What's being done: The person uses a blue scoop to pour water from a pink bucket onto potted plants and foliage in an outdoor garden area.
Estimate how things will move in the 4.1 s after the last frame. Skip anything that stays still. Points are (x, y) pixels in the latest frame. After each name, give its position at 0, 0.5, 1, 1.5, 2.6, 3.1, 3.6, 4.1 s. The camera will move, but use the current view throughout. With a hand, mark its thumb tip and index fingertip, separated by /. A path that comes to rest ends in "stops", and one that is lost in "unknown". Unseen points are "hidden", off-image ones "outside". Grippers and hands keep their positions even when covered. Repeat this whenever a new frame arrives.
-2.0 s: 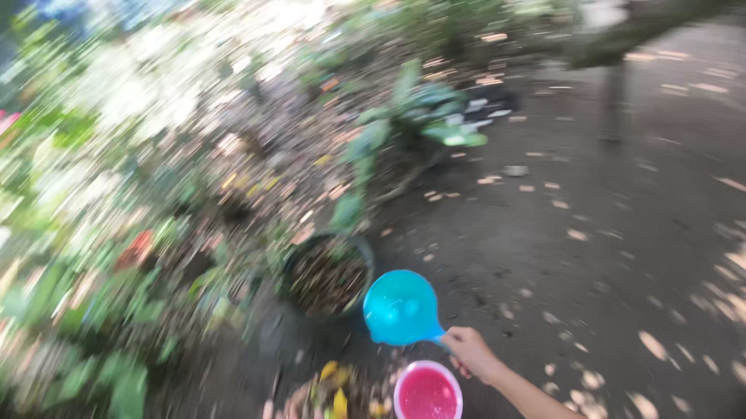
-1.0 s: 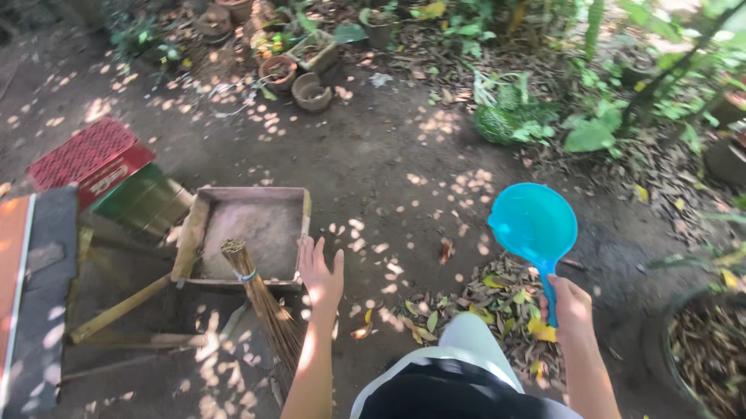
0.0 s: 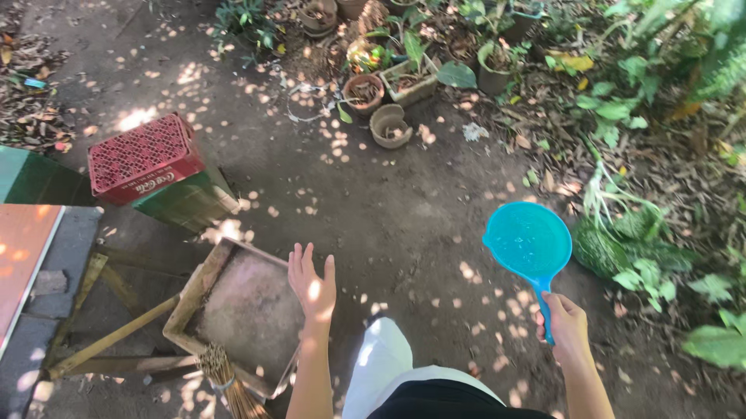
blue plastic water scoop: (529, 246) (440, 120) (357, 50) outside outside outside outside outside
left hand: (330, 259)/(308, 245) (276, 167)/(256, 159) (234, 109)/(217, 105) (187, 71)/(171, 69) outside outside outside outside
right hand: (545, 294)/(539, 304) (457, 153)/(456, 164) (375, 73)/(374, 81) (300, 16)/(301, 27) outside outside outside outside

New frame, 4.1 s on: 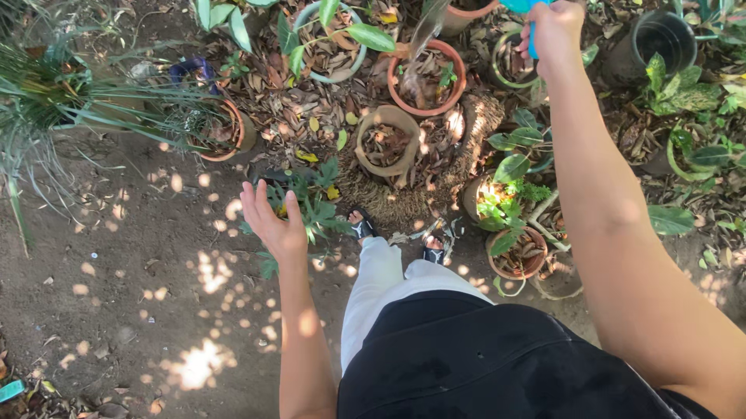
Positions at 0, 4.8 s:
blue plastic water scoop: (523, 6) outside
right hand: (533, 13)/(533, 19) outside

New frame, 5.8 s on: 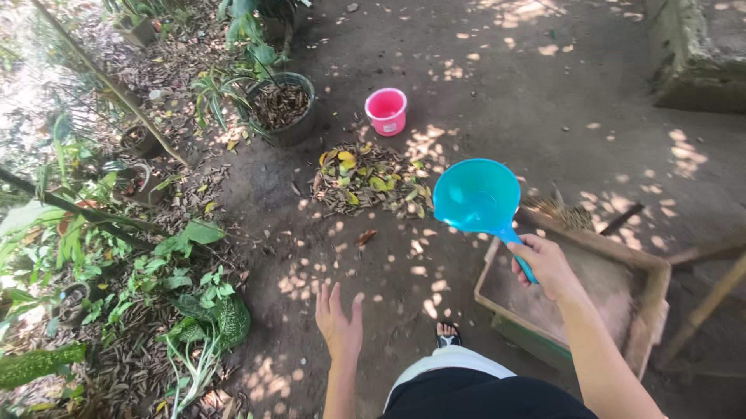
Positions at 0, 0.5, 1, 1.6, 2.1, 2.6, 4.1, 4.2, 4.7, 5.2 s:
blue plastic water scoop: (478, 200) (449, 133) (452, 72) (511, 25) outside outside outside outside outside outside
left hand: (358, 297)/(336, 281) (343, 202)/(325, 190) (329, 115)/(315, 104) (378, 64)/(367, 54) (399, 32)/(387, 24) (390, 30)/(377, 24) outside outside (361, 6)/(349, 8) (346, 8)/(336, 11)
right hand: (512, 245)/(509, 251) (474, 167)/(471, 173) (463, 105)/(460, 115) (516, 57)/(512, 67) (521, 22)/(518, 31) outside/(482, 2) outside outside outside outside

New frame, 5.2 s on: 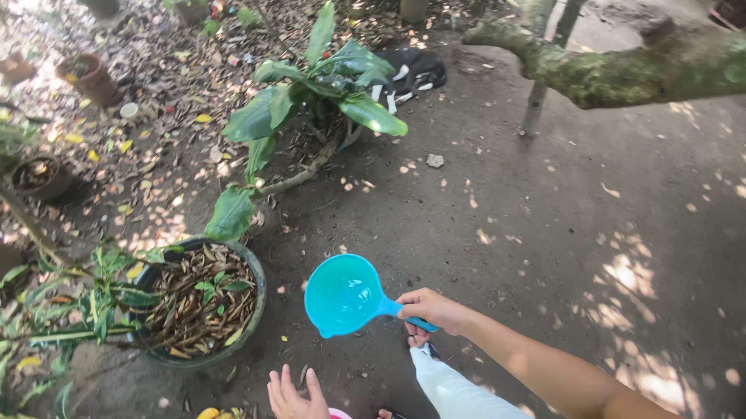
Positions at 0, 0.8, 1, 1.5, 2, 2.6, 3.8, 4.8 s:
blue plastic water scoop: (347, 297) (345, 331) (370, 345) (413, 363) (423, 373) (431, 379) (420, 361) (413, 338)
left hand: (310, 372)/(284, 369) (332, 401)/(308, 408) (342, 416)/outside outside outside (387, 392)/(368, 397) (386, 404)/(367, 412) (387, 417)/outside
right hand: (402, 314)/(393, 316) (381, 311)/(375, 313) (397, 321)/(393, 323) (429, 339)/(426, 342) (432, 348)/(433, 345) (437, 357)/(436, 355) (437, 343)/(436, 339) (438, 332)/(438, 329)

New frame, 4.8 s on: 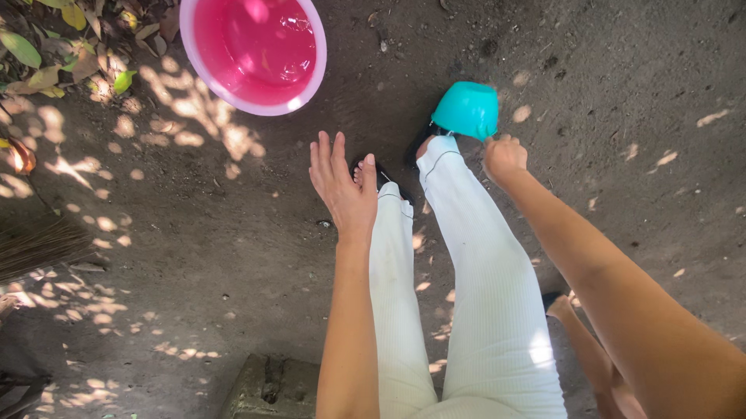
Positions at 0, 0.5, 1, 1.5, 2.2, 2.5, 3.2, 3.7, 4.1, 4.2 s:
blue plastic water scoop: (467, 111) (463, 96) (257, 37) (282, 20) (265, 62) (283, 26) hidden hidden hidden hidden
left hand: (370, 159)/(339, 135) (362, 163)/(330, 143) (291, 172)/(255, 160) (284, 196)/(253, 188) (266, 193)/(220, 176) (175, 171)/(60, 139) unknown
right hand: (491, 151)/(493, 146) (485, 144)/(487, 130) (326, 78)/(317, 60) (304, 63)/(309, 60) (336, 114)/(333, 110) (380, 135)/(378, 132) unknown

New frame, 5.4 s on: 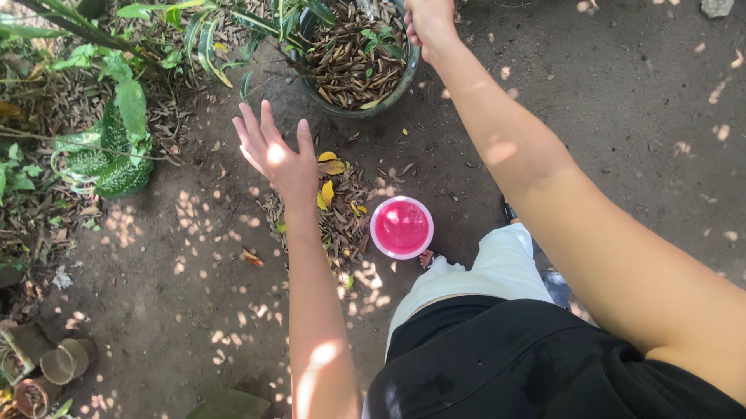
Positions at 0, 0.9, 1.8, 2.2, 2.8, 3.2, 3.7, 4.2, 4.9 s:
blue plastic water scoop: hidden (380, 66) (363, 170) (346, 199) (237, 326) (176, 375) (83, 375) outside outside
left hand: (304, 124)/(265, 103) (291, 218)/(260, 212) (343, 274)/(324, 281) (327, 321)/(308, 336) outside outside outside outside outside
right hand: (409, 6)/(411, 11) (426, 110)/(425, 106) (420, 176)/(411, 174) (400, 195)/(397, 194) (286, 310)/(287, 308) (222, 358)/(225, 353) (124, 361)/(125, 357) (22, 385)/(26, 382) outside

